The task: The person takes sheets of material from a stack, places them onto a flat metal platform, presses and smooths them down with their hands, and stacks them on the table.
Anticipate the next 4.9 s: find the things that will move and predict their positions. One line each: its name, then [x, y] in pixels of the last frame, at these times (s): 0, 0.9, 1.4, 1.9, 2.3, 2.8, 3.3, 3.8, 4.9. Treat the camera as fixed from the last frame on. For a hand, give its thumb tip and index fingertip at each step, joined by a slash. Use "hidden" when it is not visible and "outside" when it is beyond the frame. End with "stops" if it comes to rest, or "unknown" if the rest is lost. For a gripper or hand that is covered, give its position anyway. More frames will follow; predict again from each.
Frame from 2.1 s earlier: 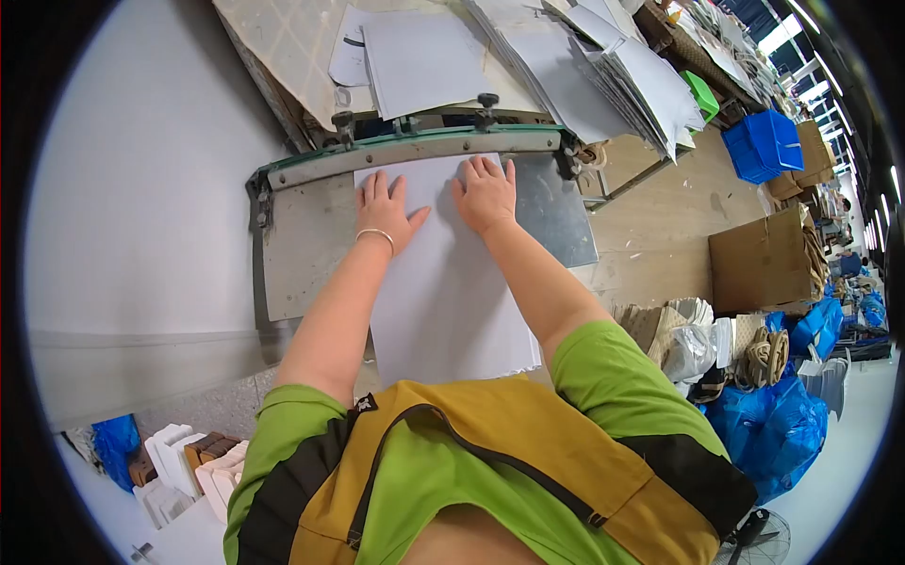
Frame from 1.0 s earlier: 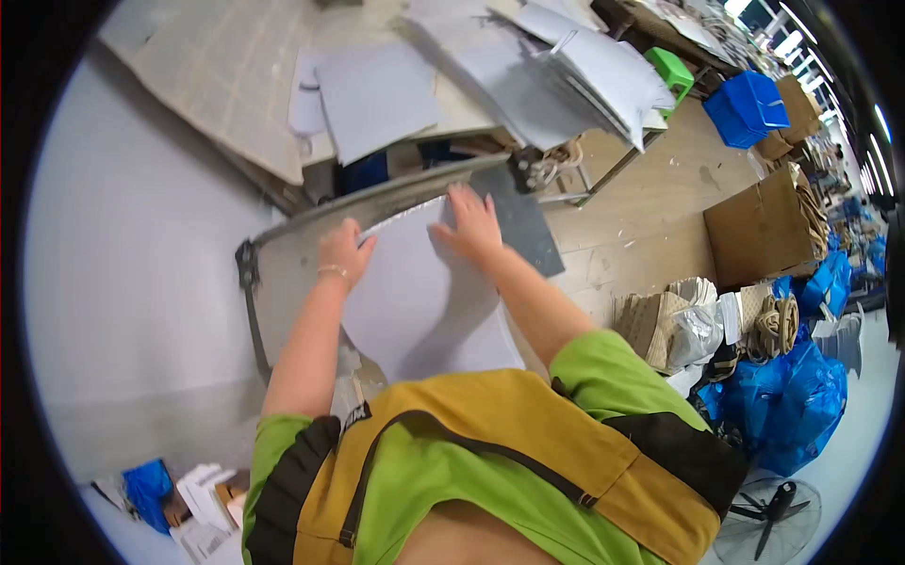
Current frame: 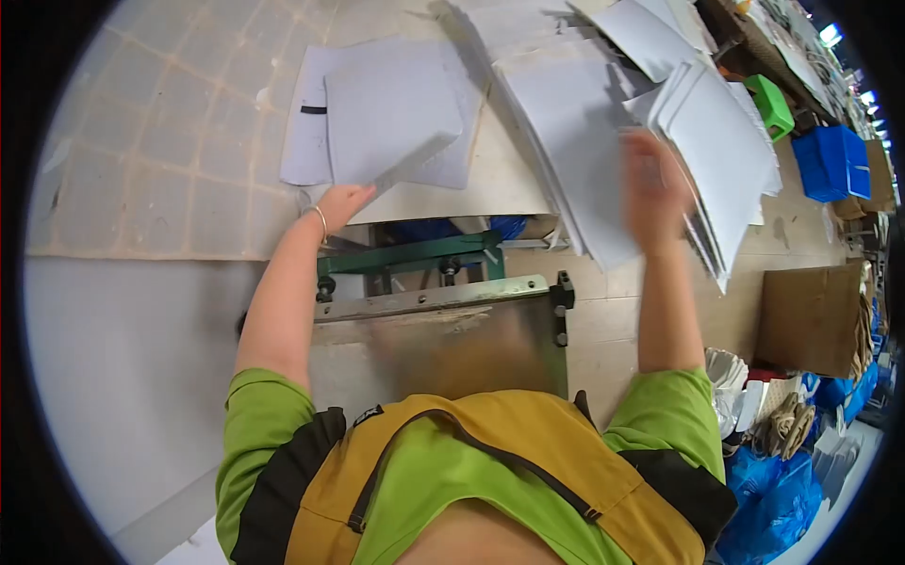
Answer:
white sheet: [403, 158] [393, 125] [393, 126] [395, 125] [399, 145] [369, 187] [404, 389] [432, 401] [430, 392]
left hand: [374, 199]/[368, 200] [393, 202]/[379, 208] [392, 195]/[379, 202] [395, 199]/[378, 206] [295, 96]/[285, 112] [332, 327]/[343, 305] [413, 443]/[411, 417] [398, 391]/[371, 351] [394, 375]/[365, 342]
right hand: [629, 154]/[634, 133] [426, 209]/[420, 201] [417, 216]/[406, 199] [413, 220]/[411, 211] [412, 229]/[414, 213] [436, 163]/[439, 149] [426, 357]/[422, 326] [422, 371]/[436, 336] [411, 366]/[429, 329]

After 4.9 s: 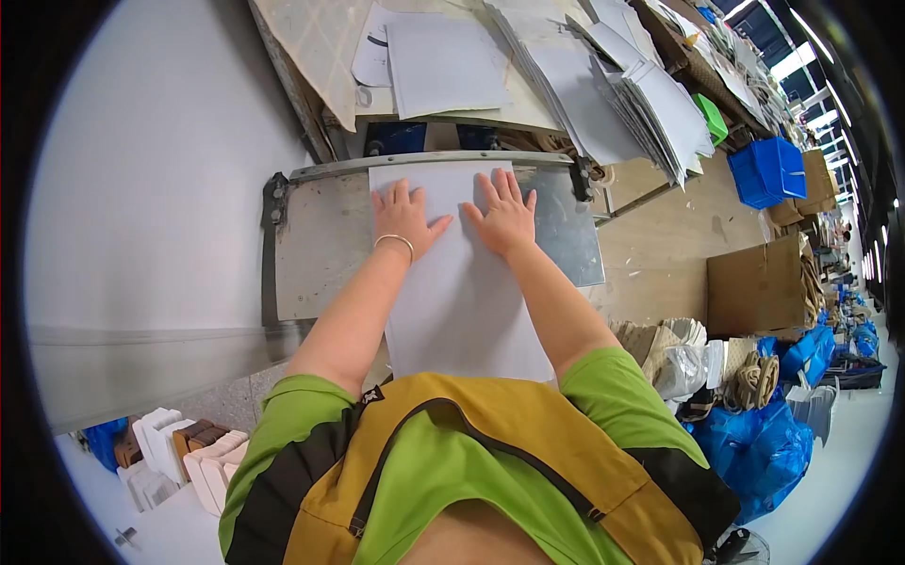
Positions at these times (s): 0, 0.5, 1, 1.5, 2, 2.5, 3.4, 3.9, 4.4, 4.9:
white sheet: [455, 275] [455, 282] [447, 296] [442, 288] [494, 227] [454, 276] [450, 278] stops
left hand: [444, 220]/[417, 190] [443, 217]/[419, 190] [428, 233]/[408, 192] [394, 237]/[357, 203] [308, 223]/[319, 220] [427, 242]/[417, 204] [436, 216]/[420, 176] unknown
right hand: [466, 205]/[484, 175] [466, 205]/[483, 174] [446, 232]/[465, 194] [478, 212]/[505, 180] [506, 182]/[493, 173] [427, 248]/[424, 224] [454, 198]/[465, 170] unknown

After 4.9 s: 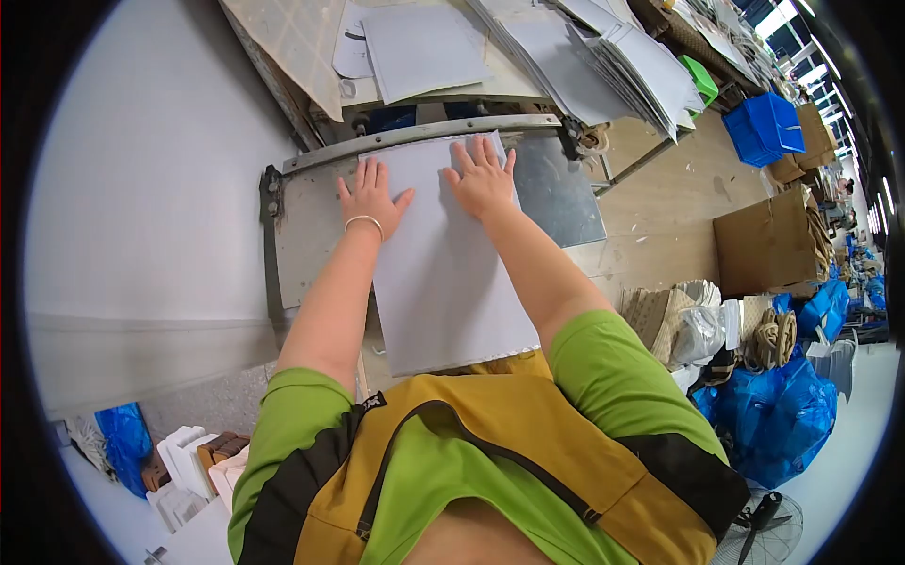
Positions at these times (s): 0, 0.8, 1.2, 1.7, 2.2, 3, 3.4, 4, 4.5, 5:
white sheet: [445, 254] [433, 270] [432, 257] [430, 262] [449, 226] [656, 76] stops
white sheet: [421, 52] [421, 52] [421, 52] [421, 52] [421, 52] [428, 47] [458, 1] [456, 179] [460, 217] [462, 229]
left hand: [408, 194]/[379, 165] [427, 201]/[414, 162] [418, 210]/[395, 172] [369, 236]/[335, 207] [363, 167]/[356, 165] [427, 96]/[418, 93] [424, 20]/[424, 20] [463, 276]/[463, 273] [449, 321]/[455, 312] [450, 323]/[452, 313]
right hand: [448, 171]/[460, 144] [433, 187]/[446, 153] [460, 179]/[472, 146] [454, 190]/[455, 159] [518, 240]/[532, 211] [697, 95]/[707, 94] [518, 47]/[515, 39] [495, 168]/[493, 141] [505, 198]/[504, 170] unknown

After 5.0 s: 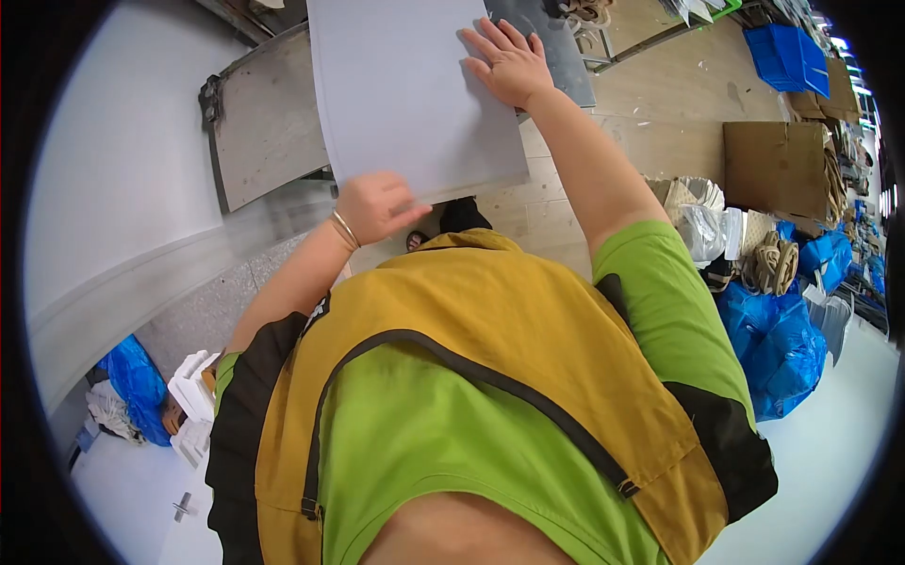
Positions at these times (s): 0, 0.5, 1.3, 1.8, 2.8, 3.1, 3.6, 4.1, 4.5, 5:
white sheet: [413, 92] [424, 97] [418, 120] [419, 112] [418, 118] [418, 122] [422, 126] [420, 121] [436, 136] [443, 159]
left hand: [405, 200]/[406, 189] [388, 79]/[369, 46] [388, 61]/[359, 33] [387, 51]/[353, 21] unknown

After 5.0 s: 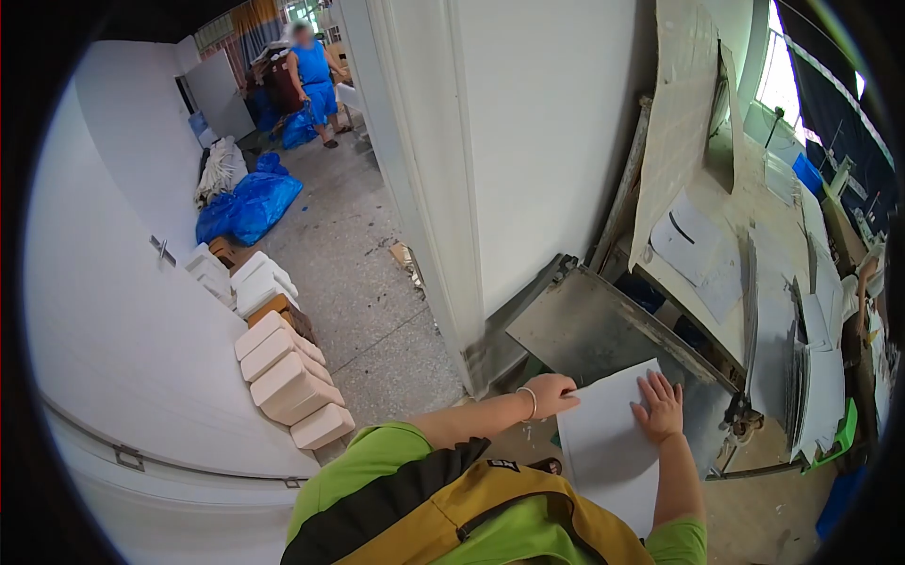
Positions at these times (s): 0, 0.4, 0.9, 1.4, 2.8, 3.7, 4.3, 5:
white sheet: [615, 445] [626, 441] [615, 438] [612, 441] [627, 446] [652, 447] [617, 396] [604, 413]
left hand: [579, 403]/[565, 402] [574, 395]/[556, 399] [581, 379]/[569, 376] [587, 399]/[572, 401] [570, 439]/[553, 446] [568, 466]/[564, 464] [613, 370]/[626, 349] [633, 365]/[640, 336]
right hand: [633, 408]/[641, 379] [634, 406]/[642, 376] [634, 403]/[644, 374] [632, 409]/[641, 379] [639, 401]/[650, 376] [647, 389]/[673, 381] [563, 400]/[562, 377] [655, 372]/[677, 356]

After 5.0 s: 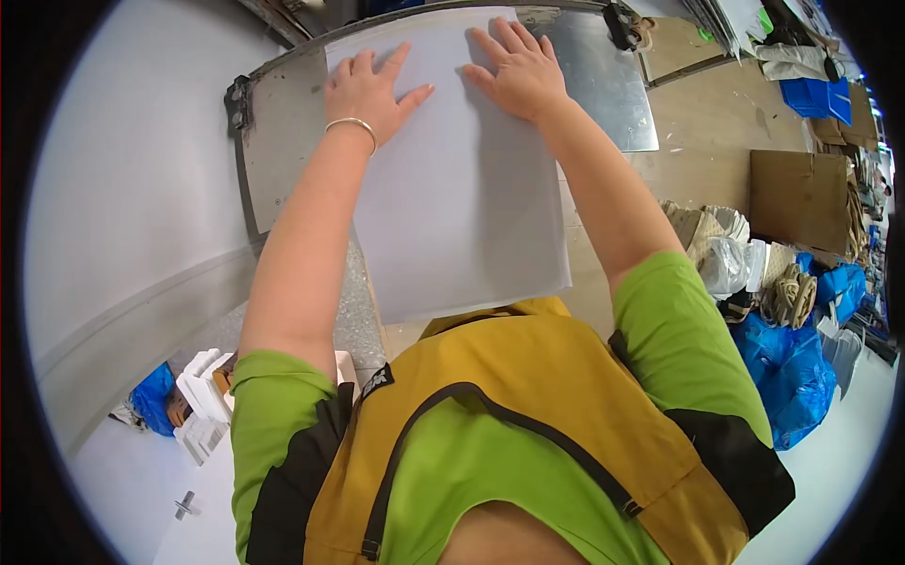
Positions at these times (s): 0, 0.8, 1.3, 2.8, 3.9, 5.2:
left hand: [424, 90]/[399, 51] [427, 67]/[405, 30] [422, 56]/[409, 28] [397, 89]/[361, 56] [438, 99]/[417, 53] outside
right hand: [463, 68]/[474, 26] [438, 62]/[459, 20] [443, 55]/[458, 17] [442, 61]/[459, 24] [491, 61]/[516, 26] outside

